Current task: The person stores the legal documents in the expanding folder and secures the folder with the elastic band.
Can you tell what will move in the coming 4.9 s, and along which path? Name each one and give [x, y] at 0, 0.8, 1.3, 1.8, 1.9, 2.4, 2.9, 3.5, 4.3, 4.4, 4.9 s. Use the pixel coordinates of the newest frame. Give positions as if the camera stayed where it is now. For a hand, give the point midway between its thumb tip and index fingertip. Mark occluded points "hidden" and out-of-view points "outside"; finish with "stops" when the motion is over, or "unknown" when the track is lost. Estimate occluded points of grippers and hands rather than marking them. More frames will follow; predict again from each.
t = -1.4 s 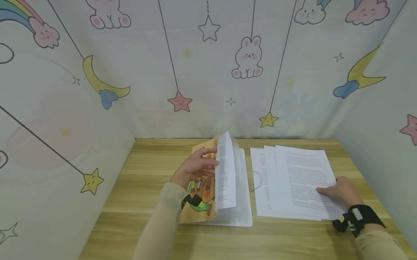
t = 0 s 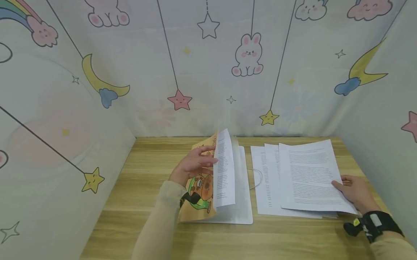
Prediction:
printed white document sheet: [311, 176] [303, 169] [295, 163] [287, 158] [286, 156] [281, 151] [275, 152] [269, 158] [263, 166] [262, 166] [259, 167]
right hand: [332, 179] [323, 173] [313, 168] [304, 162] [304, 161] [297, 157] [292, 158] [285, 161] [278, 164] [278, 164] [273, 164]

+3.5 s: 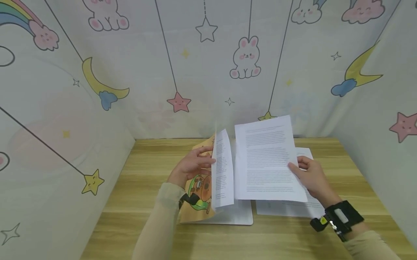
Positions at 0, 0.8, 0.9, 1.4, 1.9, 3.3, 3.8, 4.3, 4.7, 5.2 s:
printed white document sheet: [268, 159] [261, 166] [261, 166] [257, 167] [253, 168] [246, 171] [244, 172] [241, 172] stops
right hand: [284, 162] [276, 165] [276, 165] [271, 164] [267, 165] [264, 167] [260, 168] [257, 170] [255, 170] [252, 171]

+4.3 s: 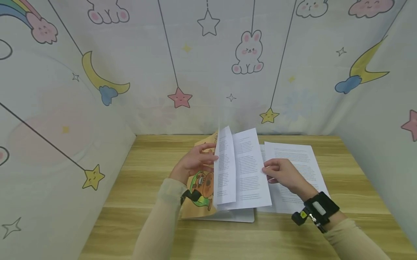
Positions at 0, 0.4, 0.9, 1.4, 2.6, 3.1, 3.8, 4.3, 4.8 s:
right hand: [258, 167] [256, 168] [253, 168] [248, 169] [241, 170] [239, 172] [238, 175] [240, 174] [246, 171]

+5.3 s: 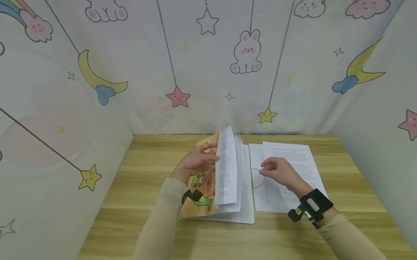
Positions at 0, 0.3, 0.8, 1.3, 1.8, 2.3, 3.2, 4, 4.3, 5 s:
right hand: [256, 168] [268, 169] [285, 168] [299, 170] [306, 174] [307, 180] [309, 179] [308, 178] [307, 177] [310, 177]

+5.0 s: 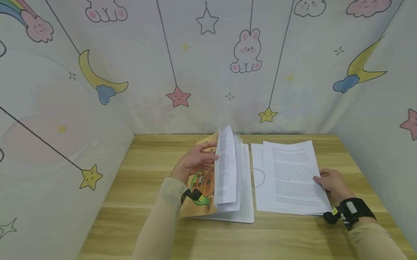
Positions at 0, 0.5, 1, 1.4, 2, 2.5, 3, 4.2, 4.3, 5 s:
thin bunch of printed white sheets: [295, 177] [295, 173] [300, 171] [296, 168] [286, 164] [278, 164] [274, 167] [266, 170] stops
right hand: [311, 176] [314, 175] [319, 175] [315, 172] [304, 167] [295, 166] [290, 167] [279, 169] stops

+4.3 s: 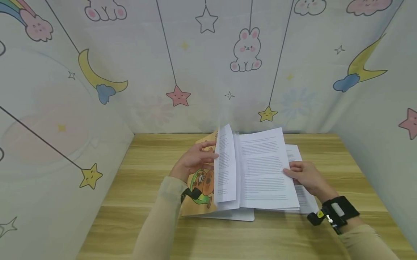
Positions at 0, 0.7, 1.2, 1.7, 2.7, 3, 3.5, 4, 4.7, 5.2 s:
thin bunch of printed white sheets: [264, 170] [263, 169] [258, 169] [256, 170] [250, 170] [248, 169] [246, 169] stops
right hand: [278, 168] [277, 167] [275, 164] [273, 164] [263, 165] [261, 165] [256, 165] [252, 165] [248, 165] [245, 167]

